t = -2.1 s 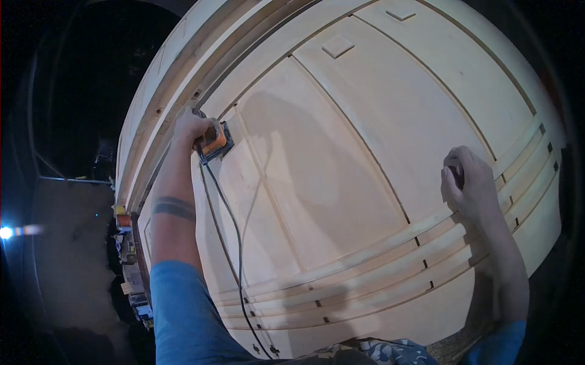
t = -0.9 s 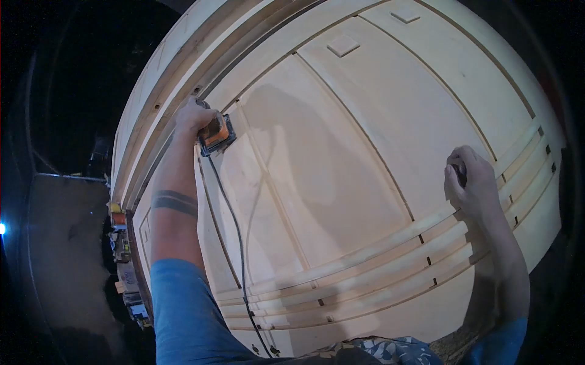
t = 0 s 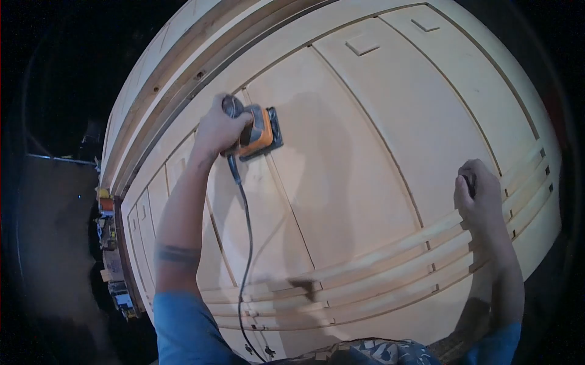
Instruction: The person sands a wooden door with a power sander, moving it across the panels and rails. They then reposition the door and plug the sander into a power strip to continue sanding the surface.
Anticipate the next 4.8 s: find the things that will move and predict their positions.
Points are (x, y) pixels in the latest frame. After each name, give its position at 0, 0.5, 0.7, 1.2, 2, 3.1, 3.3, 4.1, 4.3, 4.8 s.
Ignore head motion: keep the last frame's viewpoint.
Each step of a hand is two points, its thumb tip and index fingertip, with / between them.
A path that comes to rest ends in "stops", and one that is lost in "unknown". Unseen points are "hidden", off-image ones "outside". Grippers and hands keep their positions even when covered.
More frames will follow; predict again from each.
orange and black power sander: (255, 130) (243, 94) (238, 99) (245, 117) (238, 99) (241, 108) (246, 161) (224, 192) (207, 176) (208, 135)
left hand: (248, 117)/(227, 97) (238, 78)/(219, 73) (232, 85)/(211, 75) (241, 104)/(220, 87) (233, 85)/(212, 73) (241, 97)/(223, 81) (243, 158)/(224, 125) (219, 185)/(204, 163) (201, 165)/(186, 151) (204, 121)/(190, 109)

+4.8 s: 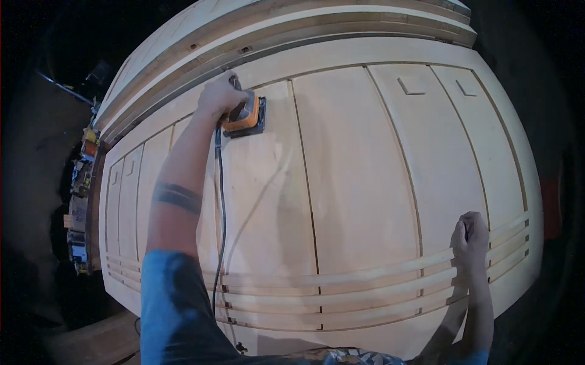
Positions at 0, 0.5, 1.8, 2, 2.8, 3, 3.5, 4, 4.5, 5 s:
orange and black power sander: (243, 110) (236, 111) (252, 102) (236, 105) (228, 116) (245, 113) (217, 114) (252, 110) (227, 104) (246, 103)
left hand: (246, 95)/(234, 77) (238, 97)/(226, 78) (256, 89)/(248, 68) (238, 92)/(228, 74) (226, 104)/(217, 86) (248, 98)/(238, 78) (219, 98)/(209, 82) (263, 88)/(258, 73) (230, 77)/(228, 63) (242, 103)/(243, 76)

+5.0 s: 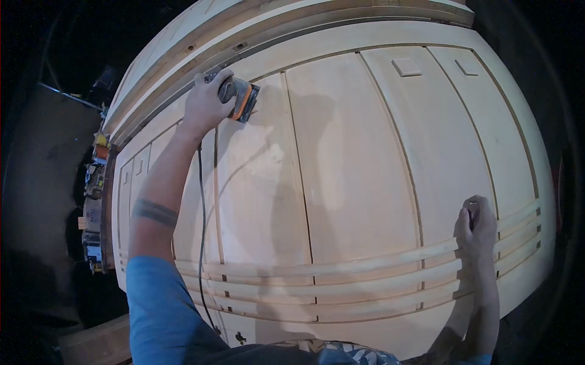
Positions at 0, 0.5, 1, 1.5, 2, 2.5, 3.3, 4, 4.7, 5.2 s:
orange and black power sander: (236, 97) (222, 102) (212, 156) (216, 125) (218, 106) (218, 104) (218, 112) (213, 139) (213, 120) (226, 134)
left hand: (232, 97)/(230, 72) (218, 107)/(217, 83) (208, 146)/(199, 128) (214, 110)/(203, 98) (219, 91)/(208, 77) (218, 88)/(207, 76) (218, 97)/(207, 85) (213, 125)/(203, 111) (213, 109)/(203, 98) (226, 119)/(213, 105)

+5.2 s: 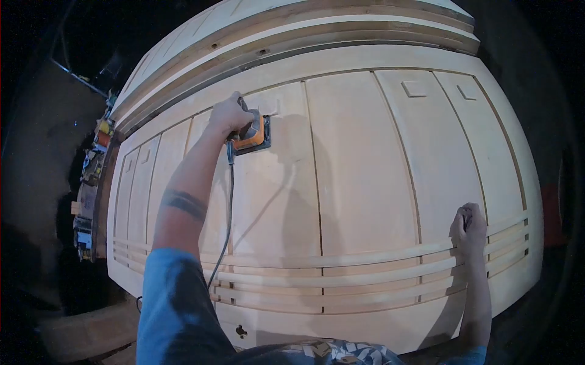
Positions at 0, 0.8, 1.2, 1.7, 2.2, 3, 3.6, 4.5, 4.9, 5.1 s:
orange and black power sander: (249, 130) (246, 130) (268, 125) (255, 129) (242, 136) (236, 103) (216, 153) (204, 198) (206, 159) (205, 182)
left hand: (251, 116)/(239, 102) (251, 117)/(238, 103) (273, 111)/(257, 96) (258, 115)/(245, 101) (246, 121)/(234, 107) (241, 91)/(230, 81) (214, 143)/(206, 124) (199, 193)/(191, 172) (206, 150)/(199, 131) (202, 175)/(195, 151)
right hand: (462, 214)/(464, 210) (461, 213)/(463, 210) (462, 214)/(463, 211) (461, 214)/(463, 208) (463, 213)/(464, 209) (462, 210)/(460, 212) (461, 212)/(461, 210) (458, 211)/(459, 209) (431, 221)/(440, 209) (322, 232)/(331, 201)

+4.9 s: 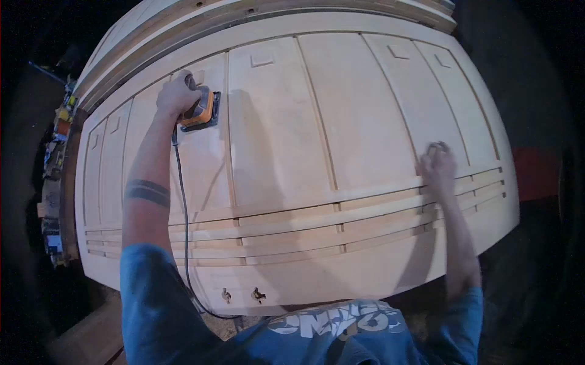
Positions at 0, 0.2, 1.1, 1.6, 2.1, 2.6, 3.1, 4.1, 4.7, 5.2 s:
orange and black power sander: (197, 106) (201, 127) (217, 67) (217, 57) (217, 70) (217, 62) (217, 67) (222, 57) (221, 56) (214, 86)
left hand: (200, 95)/(191, 76) (199, 118)/(190, 94) (224, 52)/(213, 42) (222, 43)/(212, 34) (221, 56)/(209, 45) (220, 48)/(210, 38) (220, 53)/(209, 42) (228, 44)/(215, 34) (224, 43)/(214, 32) (216, 73)/(208, 59)
right hand: (426, 156)/(431, 147) (335, 166)/(340, 136) (368, 116)/(374, 96) (367, 116)/(374, 98) stops

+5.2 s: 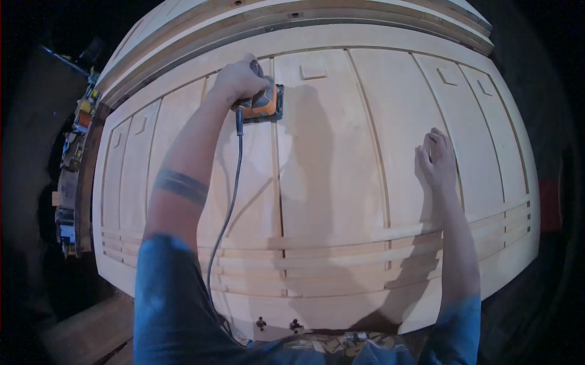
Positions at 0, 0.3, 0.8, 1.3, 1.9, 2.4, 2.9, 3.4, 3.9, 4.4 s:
orange and black power sander: (261, 99) (244, 156) (224, 137) (208, 182) (204, 134) (211, 195) (195, 175) (211, 155) (198, 210) (200, 211)
left hand: (264, 84)/(253, 66) (245, 142)/(234, 119) (224, 127)/(209, 102) (203, 179)/(193, 151) (203, 123)/(192, 103) (205, 193)/(195, 163) (189, 171)/(180, 147) (207, 145)/(196, 124) (193, 208)/(179, 181) (185, 225)/(192, 191)

